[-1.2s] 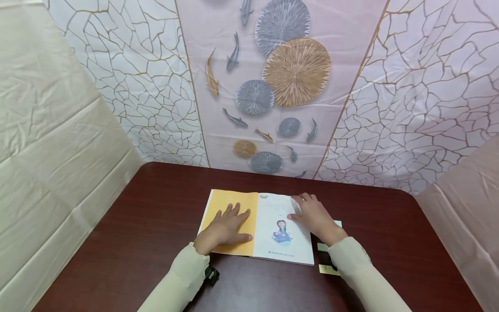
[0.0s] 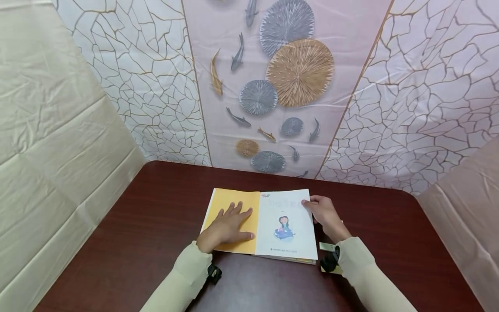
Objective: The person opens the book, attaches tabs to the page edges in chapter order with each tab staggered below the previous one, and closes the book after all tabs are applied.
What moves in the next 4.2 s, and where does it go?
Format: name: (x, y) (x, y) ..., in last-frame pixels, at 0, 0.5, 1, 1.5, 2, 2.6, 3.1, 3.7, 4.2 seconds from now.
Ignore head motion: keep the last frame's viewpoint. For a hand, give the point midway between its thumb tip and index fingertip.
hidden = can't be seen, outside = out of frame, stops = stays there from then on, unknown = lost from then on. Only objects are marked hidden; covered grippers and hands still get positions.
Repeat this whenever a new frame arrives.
left hand: (258, 221) (259, 222) (268, 229) (265, 204) (247, 206) (225, 200) (219, 208) (237, 215) (256, 224)
right hand: (307, 200) (301, 195) (284, 206) (276, 213) (270, 214) (259, 229) (258, 231) (260, 225) (262, 226)

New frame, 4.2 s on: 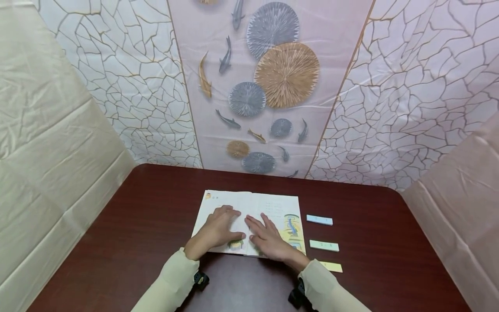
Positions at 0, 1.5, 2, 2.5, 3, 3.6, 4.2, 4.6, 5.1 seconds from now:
left hand: (248, 224) (247, 225) (247, 225) (247, 225) (247, 225) (247, 225) (247, 224) (247, 224) (241, 213)
right hand: (253, 226) (291, 201) (291, 204) (295, 191) (297, 183) (279, 197) (266, 194) (264, 196) (255, 202)

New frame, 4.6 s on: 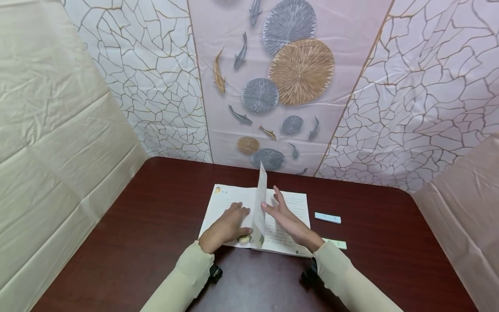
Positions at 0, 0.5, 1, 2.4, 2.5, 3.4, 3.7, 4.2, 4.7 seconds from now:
left hand: (255, 220) (251, 209) (231, 189) (248, 215) (250, 216) (250, 219) unknown
right hand: (274, 193) (265, 198) (257, 206) (254, 219) (254, 220) (281, 208) (295, 198) (296, 201) (296, 202)

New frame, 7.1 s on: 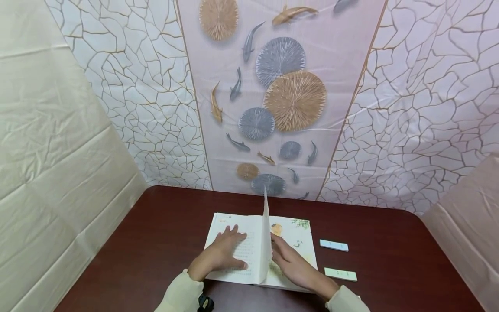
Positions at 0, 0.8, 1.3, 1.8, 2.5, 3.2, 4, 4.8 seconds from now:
left hand: (252, 248) (238, 228) (226, 221) (221, 232) (241, 243) (253, 243) (254, 244) unknown
right hand: (271, 236) (259, 250) (257, 253) (258, 255) (257, 256) (259, 255) (288, 230) (297, 226)

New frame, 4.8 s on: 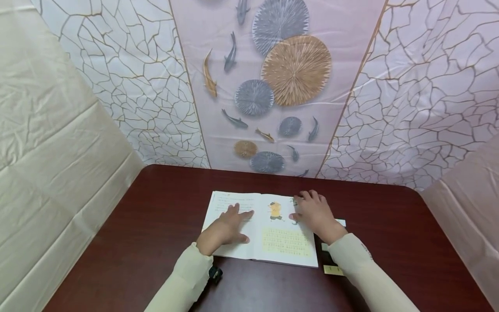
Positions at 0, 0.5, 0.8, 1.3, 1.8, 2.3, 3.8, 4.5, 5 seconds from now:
right hand: (296, 206) (301, 192) (300, 190) (289, 204) (279, 210) (268, 215) (262, 227) stops

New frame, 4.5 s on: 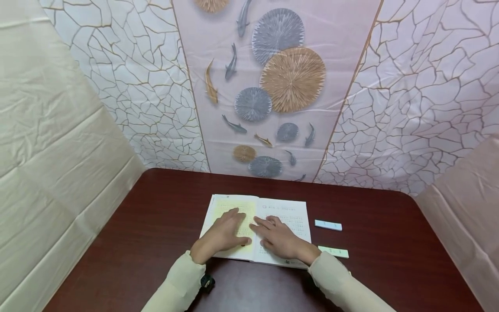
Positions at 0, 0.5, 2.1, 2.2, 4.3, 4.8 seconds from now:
right hand: (260, 232) (260, 231) (294, 209) (295, 208) (266, 208) (256, 219)

